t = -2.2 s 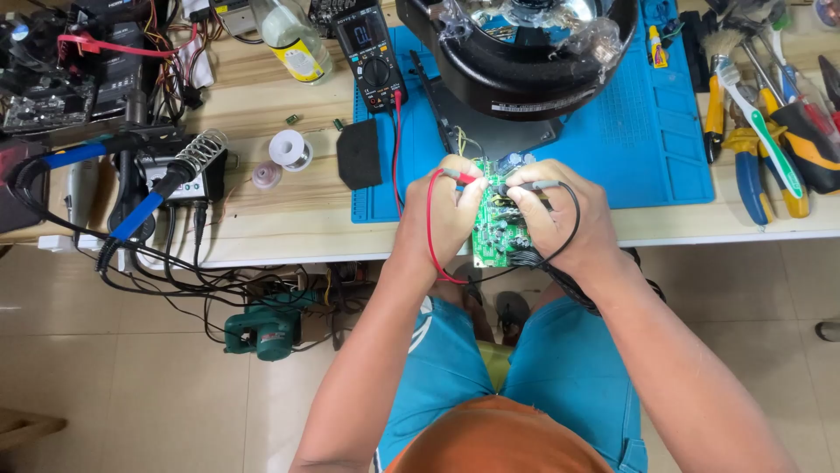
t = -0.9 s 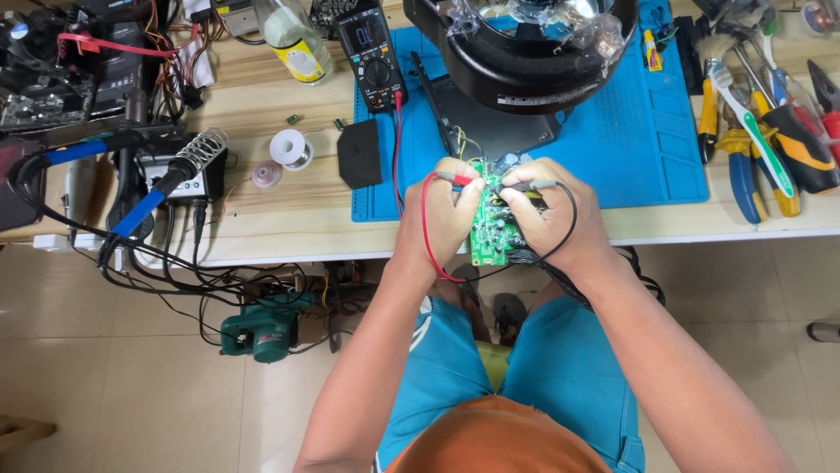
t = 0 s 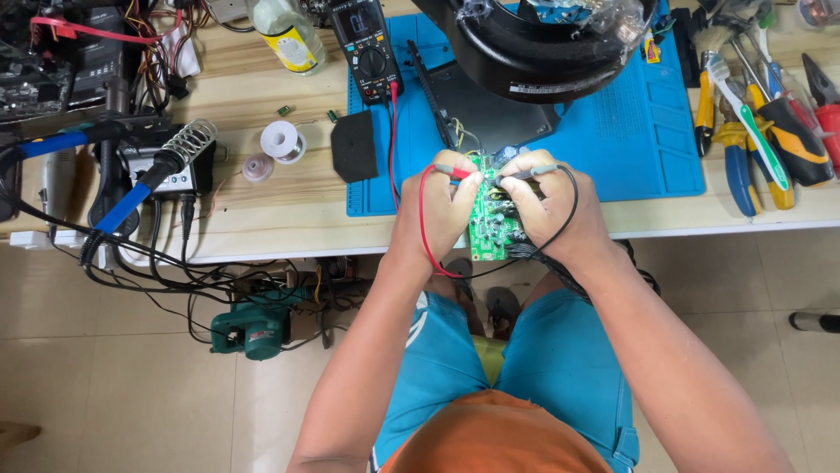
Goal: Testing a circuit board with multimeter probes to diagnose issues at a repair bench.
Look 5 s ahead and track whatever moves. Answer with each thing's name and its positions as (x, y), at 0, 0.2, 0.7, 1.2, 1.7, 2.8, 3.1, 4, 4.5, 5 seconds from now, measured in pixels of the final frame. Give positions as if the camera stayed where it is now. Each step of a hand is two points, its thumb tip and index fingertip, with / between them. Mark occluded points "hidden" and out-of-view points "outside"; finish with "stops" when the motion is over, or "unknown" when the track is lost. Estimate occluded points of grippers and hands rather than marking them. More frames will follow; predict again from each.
green circuit board: (499, 210) (499, 211) (497, 210) (495, 211) (502, 206) (510, 197) stops
red multimeter probe: (454, 172) (454, 173) (454, 172) (453, 173) (432, 205) (432, 230) (433, 227) (448, 212) (447, 212) (458, 218)
black and gray multimeter probe: (529, 173) (529, 174) (527, 177) (523, 178) (536, 180) (546, 255) (546, 256) (514, 298) (498, 320) (543, 322)
left hand: (476, 175)/(475, 169) (475, 175)/(474, 169) (474, 177)/(473, 170) (474, 177)/(471, 169) (461, 199)/(463, 196) (463, 220)/(457, 212) (465, 217)/(459, 209) (477, 205)/(471, 201) (475, 203)/(470, 199) (484, 209)/(473, 207)
right hand: (505, 177)/(505, 172) (503, 178)/(504, 173) (502, 181)/(502, 179) (500, 183)/(503, 179) (514, 179)/(511, 173) (524, 250)/(523, 243) (522, 247)/(522, 241) (477, 293)/(469, 269) (477, 300)/(469, 277) (525, 311)/(511, 294)

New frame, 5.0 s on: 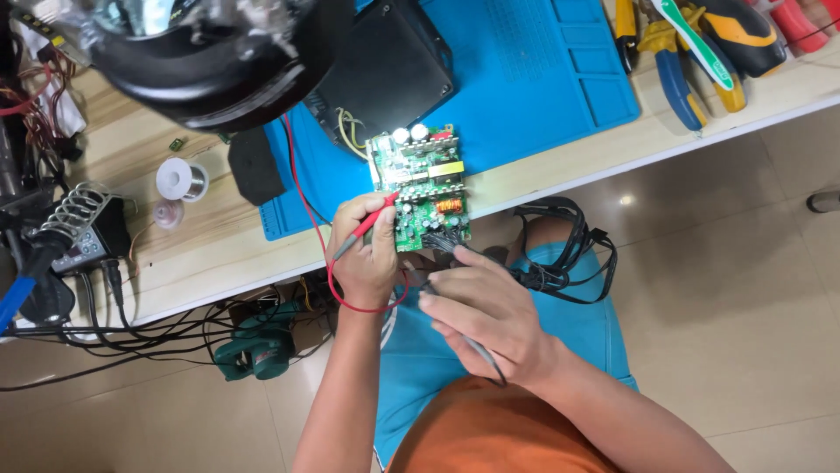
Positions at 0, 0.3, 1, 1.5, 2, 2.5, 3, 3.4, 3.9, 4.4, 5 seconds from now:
red multimeter probe: (366, 223) (369, 226) (367, 226) (350, 227) (345, 232) (349, 233) stops
black and gray multimeter probe: (459, 328) (530, 280) (523, 269) (504, 269) (493, 274) stops
left hand: (391, 207)/(381, 206) (395, 208)/(383, 205) (398, 205)/(381, 204) (376, 208)/(366, 204) (373, 215)/(366, 207) (378, 219)/(371, 208) (372, 221)/(368, 209) (373, 220)/(370, 210) stops
right hand: (438, 321)/(419, 305) (520, 292)/(505, 267) (505, 283)/(502, 259) (481, 279)/(480, 254) (475, 282)/(470, 262) stops

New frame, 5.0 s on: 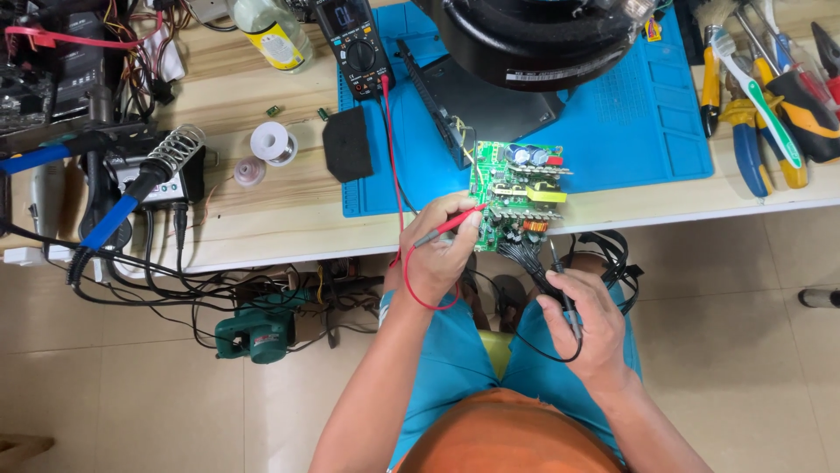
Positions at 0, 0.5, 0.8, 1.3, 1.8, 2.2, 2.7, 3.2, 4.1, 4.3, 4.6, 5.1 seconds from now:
black and gray multimeter probe: (564, 290) (564, 291) (561, 291) (590, 294) (576, 213) (560, 212) stops
right hand: (544, 296)/(549, 276) (542, 297)/(550, 275) (540, 298)/(548, 276) (558, 307)/(564, 280) (545, 207)/(546, 201) (527, 204)/(531, 204) stops

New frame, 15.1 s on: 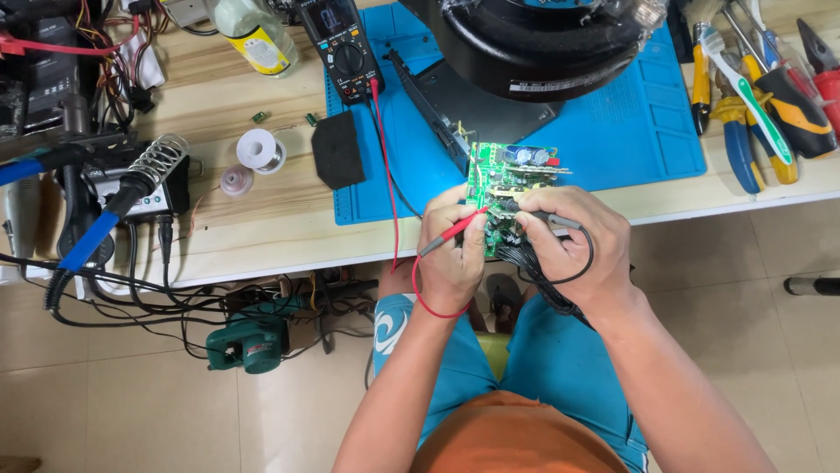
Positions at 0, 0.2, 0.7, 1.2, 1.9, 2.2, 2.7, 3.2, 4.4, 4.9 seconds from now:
black and gray multimeter probe: (551, 218) (552, 217) (553, 217) (551, 217) (543, 218) (542, 211) (539, 185) (532, 179) (545, 195) (544, 197)
right hand: (516, 207)/(523, 206) (518, 206)/(524, 206) (521, 205)/(526, 206) (521, 206)/(526, 207) (516, 207)/(522, 202) (510, 203)/(516, 198) (516, 178)/(514, 172) (509, 175)/(505, 164) (521, 185)/(515, 186) (522, 185)/(514, 188)

